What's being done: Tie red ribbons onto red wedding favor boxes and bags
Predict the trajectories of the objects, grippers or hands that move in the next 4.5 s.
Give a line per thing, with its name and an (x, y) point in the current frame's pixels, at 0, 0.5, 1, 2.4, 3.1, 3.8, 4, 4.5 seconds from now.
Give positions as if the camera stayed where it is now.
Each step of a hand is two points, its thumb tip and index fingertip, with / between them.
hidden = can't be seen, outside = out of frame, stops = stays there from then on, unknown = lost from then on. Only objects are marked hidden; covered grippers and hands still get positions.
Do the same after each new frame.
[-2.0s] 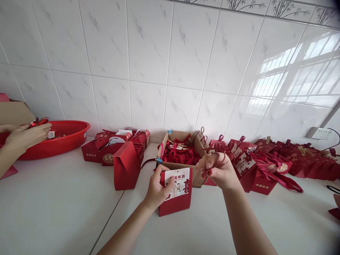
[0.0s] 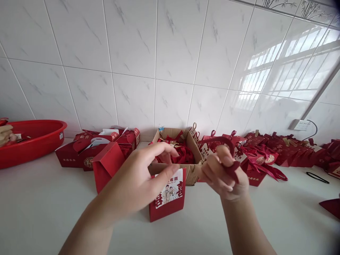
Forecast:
red ribbon handle strap: (229, 156) (194, 147) (182, 151) stops
left hand: (177, 167)/(178, 164) (170, 177)/(165, 187) (170, 178)/(162, 187) (167, 178)/(158, 184) (166, 177)/(157, 183) (166, 177)/(156, 182) stops
right hand: (229, 165)/(228, 172) (187, 150)/(187, 150) (173, 152)/(173, 154) (173, 154)/(173, 156) (175, 152)/(174, 156) (173, 154)/(173, 157) stops

